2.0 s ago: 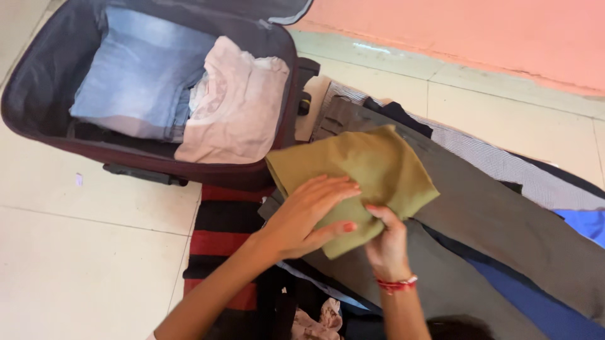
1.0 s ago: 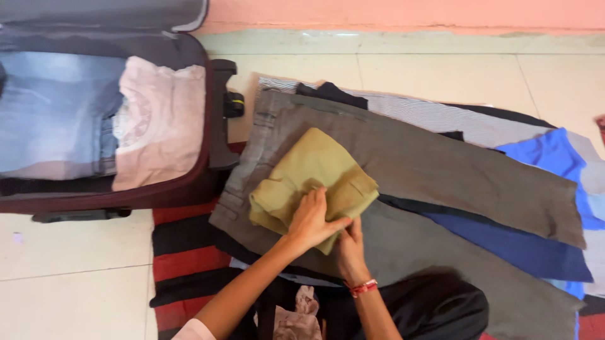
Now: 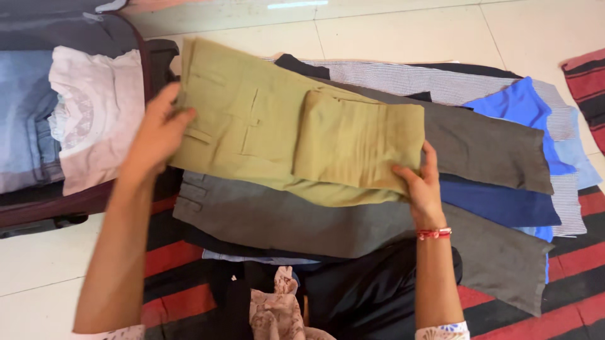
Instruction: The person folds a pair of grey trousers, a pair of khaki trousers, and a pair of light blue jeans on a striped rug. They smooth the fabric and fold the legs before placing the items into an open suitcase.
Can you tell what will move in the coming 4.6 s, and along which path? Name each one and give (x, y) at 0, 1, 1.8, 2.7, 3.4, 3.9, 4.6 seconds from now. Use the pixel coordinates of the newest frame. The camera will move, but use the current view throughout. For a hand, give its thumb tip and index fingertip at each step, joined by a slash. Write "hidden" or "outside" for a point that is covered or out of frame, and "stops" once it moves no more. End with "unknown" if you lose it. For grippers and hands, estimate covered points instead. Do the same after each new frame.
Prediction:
khaki trousers: (298, 132) (311, 149) (320, 158) (339, 123) (316, 143) (343, 130) (345, 121)
left hand: (194, 114)/(196, 92) (211, 132)/(193, 114) (221, 132)/(199, 128) unknown
right hand: (392, 172)/(409, 141) (427, 170)/(421, 136) (398, 172)/(405, 158) outside (519, 151)/(547, 139) (497, 138)/(504, 114) (540, 169)/(535, 166)

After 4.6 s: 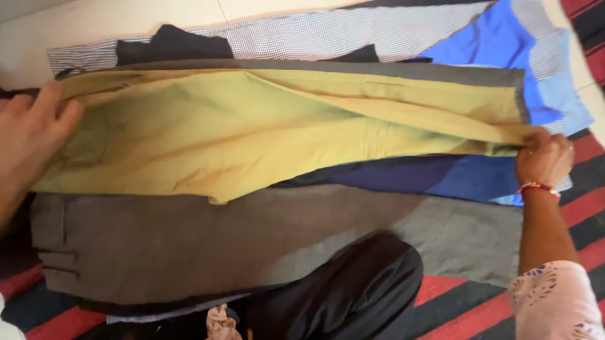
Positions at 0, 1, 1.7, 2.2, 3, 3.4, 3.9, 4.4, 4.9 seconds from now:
khaki trousers: (269, 127) (260, 186) (256, 202) (252, 193) (165, 237) (183, 236) (179, 236) (183, 223) (169, 236)
left hand: (57, 127)/(65, 106) (9, 305)/(46, 256) (46, 315)/(89, 283) (77, 317)/(94, 295) (47, 261)/(36, 242) (51, 248)/(55, 239) (52, 255)/(41, 244) (52, 221)/(65, 212) (57, 215)/(64, 202)
right hand: (534, 149)/(529, 145) (549, 245)/(548, 242) (530, 281)/(534, 271) (484, 276)/(496, 265) (97, 252)/(56, 237) (84, 248)/(26, 236) (42, 205)/(37, 191) (74, 191)/(75, 186) (48, 215)/(41, 207)

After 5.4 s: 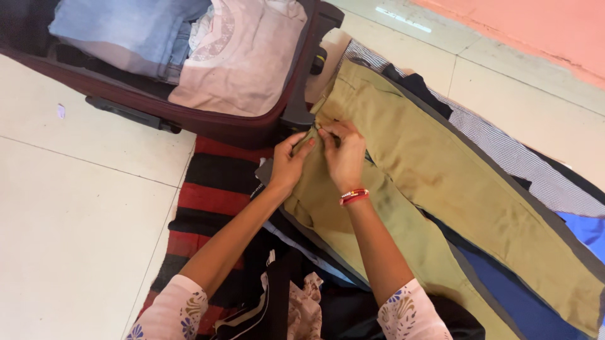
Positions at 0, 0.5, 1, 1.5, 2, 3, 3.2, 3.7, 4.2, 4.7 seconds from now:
khaki trousers: (412, 204) (411, 209) (409, 208) (407, 217) (418, 215) (418, 224) stops
left hand: (313, 141)/(313, 135) (295, 149)/(281, 150) (270, 188)/(262, 170) (269, 201)/(263, 187) (331, 225)/(331, 164) (303, 242)/(327, 168) (302, 242)/(326, 166) (308, 240)/(325, 168) (295, 235)/(309, 171) (286, 233)/(298, 171)
right hand: (322, 130)/(324, 127) (314, 140)/(331, 112) (343, 110)/(348, 87) (357, 112)/(362, 90) (328, 180)/(341, 146) (393, 251)/(436, 206) (409, 253)/(439, 210) (527, 300)/(543, 299) (548, 309)/(571, 323) (553, 304)/(585, 322)

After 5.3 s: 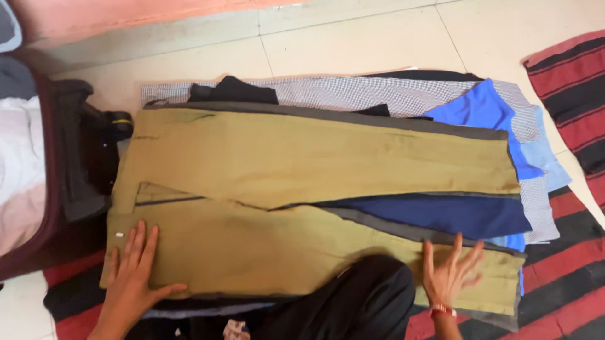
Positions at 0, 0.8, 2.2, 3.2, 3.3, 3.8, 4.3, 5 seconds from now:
khaki trousers: (288, 200) (288, 200) (288, 200) (271, 201) (272, 203) (263, 209) stops
left hand: (187, 287)/(153, 225) (193, 279)/(168, 221) (171, 279)/(150, 241) (126, 271)/(109, 261) (126, 274)/(107, 264) (160, 276)/(110, 238) stops
right hand: (427, 244)/(461, 235) (430, 260)/(489, 251) (257, 242)/(251, 216) (127, 238)/(108, 200) (115, 252)/(100, 204) (123, 237)/(105, 201) (158, 253)/(124, 202) (199, 190)/(200, 154)

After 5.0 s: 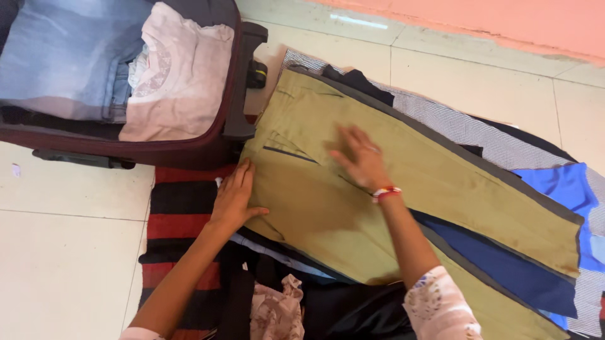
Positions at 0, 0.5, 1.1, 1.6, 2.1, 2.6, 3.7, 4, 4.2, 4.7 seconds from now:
right hand: (332, 155)/(341, 127) (363, 163)/(380, 142) (414, 190)/(452, 172) (457, 205)/(492, 198) (495, 209)/(499, 207) (500, 235)/(525, 228) (510, 244)/(557, 224) (481, 307)/(525, 314) (472, 312)/(538, 328) (467, 308)/(534, 315)

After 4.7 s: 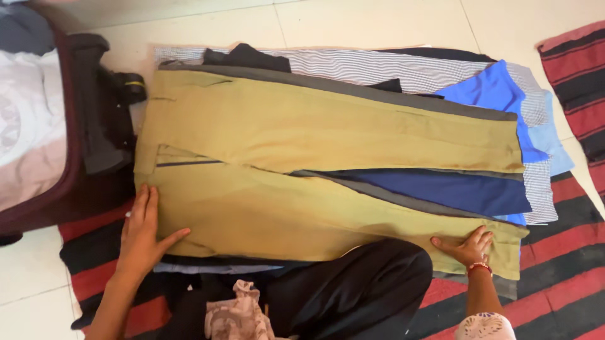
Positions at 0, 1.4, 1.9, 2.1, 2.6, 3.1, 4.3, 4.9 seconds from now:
left hand: (188, 231)/(151, 188) (112, 262)/(110, 261) outside (21, 196)/outside (7, 205)/outside (2, 213)/outside outside outside
right hand: (430, 241)/(490, 224) (94, 222)/(62, 212) (65, 205)/(30, 184) (60, 203)/(22, 181) (69, 210)/(21, 187) (77, 208)/(26, 187) (78, 200)/(46, 183) (75, 203)/(41, 184)

